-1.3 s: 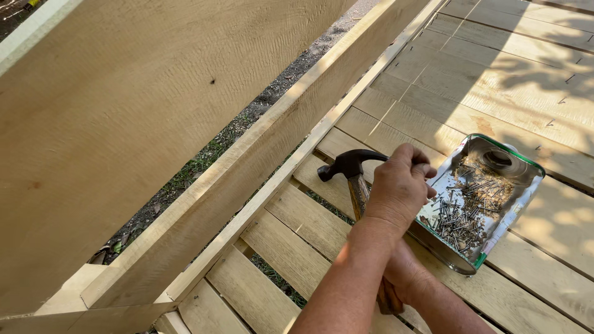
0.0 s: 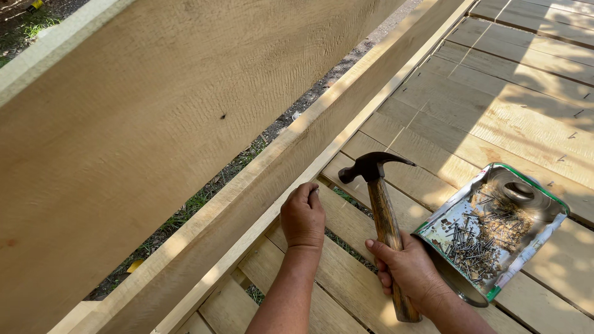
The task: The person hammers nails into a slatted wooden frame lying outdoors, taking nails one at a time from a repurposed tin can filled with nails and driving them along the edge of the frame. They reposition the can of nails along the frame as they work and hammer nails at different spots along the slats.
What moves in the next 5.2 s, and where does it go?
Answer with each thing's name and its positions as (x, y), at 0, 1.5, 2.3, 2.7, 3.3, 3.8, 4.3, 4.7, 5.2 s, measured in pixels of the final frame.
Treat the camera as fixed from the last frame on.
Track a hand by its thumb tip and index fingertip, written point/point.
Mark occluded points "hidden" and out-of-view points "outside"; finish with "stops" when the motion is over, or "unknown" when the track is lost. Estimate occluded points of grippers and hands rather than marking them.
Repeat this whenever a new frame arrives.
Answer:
claw hammer with wooden handle: (383, 215) (356, 215) (359, 209) (354, 206) (360, 219) stops
small metal nail: (314, 190) (312, 191) (309, 191) (309, 191) hidden hidden (304, 203) (306, 193) (307, 191)
left hand: (314, 188)/(315, 187) (313, 191)/(310, 195) (316, 209)/(312, 211) (314, 215)/(315, 215) (306, 205)/(307, 189) (312, 199)/(314, 196) (303, 200)/(306, 191) (305, 193)/(308, 190) (310, 188)/(308, 189)
right hand: (366, 239)/(382, 248) (349, 259)/(368, 264) (348, 252)/(363, 255) (347, 247)/(365, 251) (356, 256)/(369, 256) stops

